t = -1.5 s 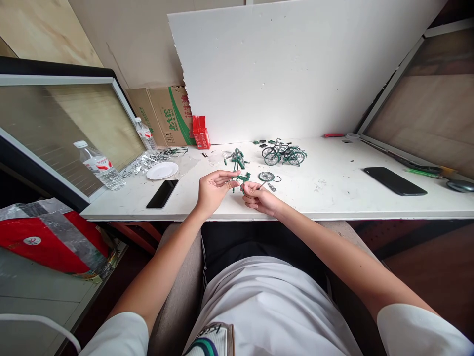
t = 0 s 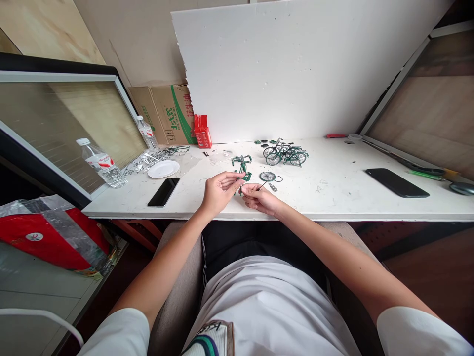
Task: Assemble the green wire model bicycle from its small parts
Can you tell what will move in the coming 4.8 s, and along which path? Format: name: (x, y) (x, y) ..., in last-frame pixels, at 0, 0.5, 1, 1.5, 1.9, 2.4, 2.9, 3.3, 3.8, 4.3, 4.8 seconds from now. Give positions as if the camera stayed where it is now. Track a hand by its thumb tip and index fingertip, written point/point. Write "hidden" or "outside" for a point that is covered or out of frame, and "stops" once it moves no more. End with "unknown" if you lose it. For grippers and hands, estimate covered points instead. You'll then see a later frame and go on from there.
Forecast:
green model bicycle frame: (242, 169) (244, 169) (243, 168) (231, 165) (233, 166) (235, 168) stops
left hand: (245, 182)/(244, 177) (246, 182)/(244, 178) (243, 180)/(242, 177) (233, 173)/(231, 170) (236, 177)/(235, 172) (238, 179)/(237, 174) stops
right hand: (242, 190)/(251, 196) (242, 190)/(248, 197) (241, 188)/(243, 189) (247, 182)/(241, 171) (261, 181)/(255, 164) (251, 178)/(249, 179) (252, 179)/(249, 179) (252, 179)/(248, 180) (249, 181)/(247, 181) stops

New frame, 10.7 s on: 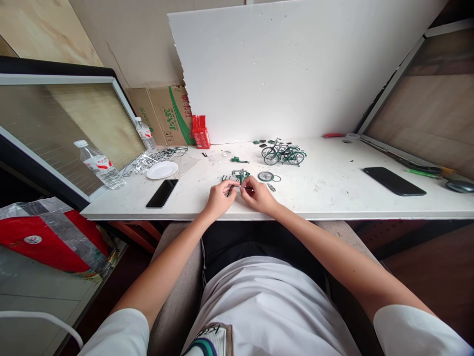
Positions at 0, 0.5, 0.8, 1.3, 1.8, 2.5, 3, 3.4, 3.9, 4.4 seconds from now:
left hand: (236, 189)/(240, 185) (236, 186)/(240, 177) (236, 186)/(238, 172) (233, 187)/(238, 171) (235, 188)/(238, 171) (236, 187)/(229, 166) (233, 185)/(227, 169) (233, 186)/(229, 171) (232, 188)/(232, 171) (234, 189)/(234, 173)

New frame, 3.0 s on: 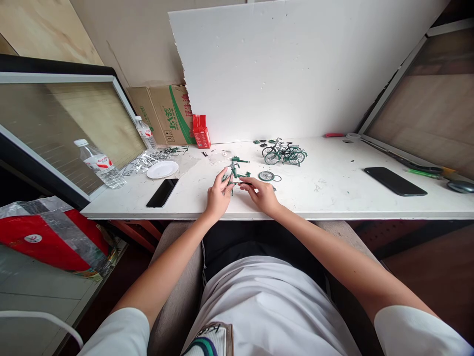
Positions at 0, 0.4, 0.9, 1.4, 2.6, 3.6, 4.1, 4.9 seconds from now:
green model bicycle frame: (233, 175) (232, 175) (232, 176) (232, 176) (224, 179) (220, 182) stops
right hand: (244, 185)/(239, 180) (242, 186)/(238, 185) (242, 185)/(245, 196) (245, 181)/(247, 190) (252, 173)/(251, 187) (248, 176)/(250, 189) stops

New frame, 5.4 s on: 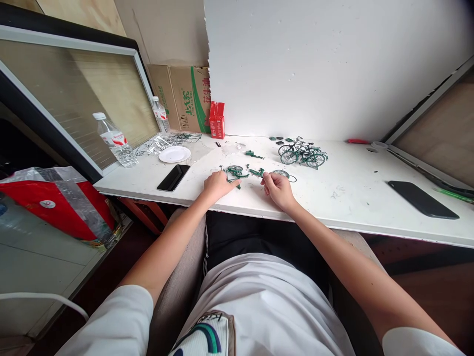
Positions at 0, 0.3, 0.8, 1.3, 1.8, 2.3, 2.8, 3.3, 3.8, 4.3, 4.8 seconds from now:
green model bicycle frame: (234, 174) (236, 171) (245, 173) stops
left hand: (242, 181)/(228, 182) (242, 179)/(234, 177) (252, 184)/(241, 184) (253, 184)/(240, 184) (253, 184)/(240, 184) (253, 185)/(241, 185) (252, 184)/(243, 185) stops
right hand: (265, 172)/(263, 186) (260, 176)/(257, 180) (257, 179)/(254, 180) stops

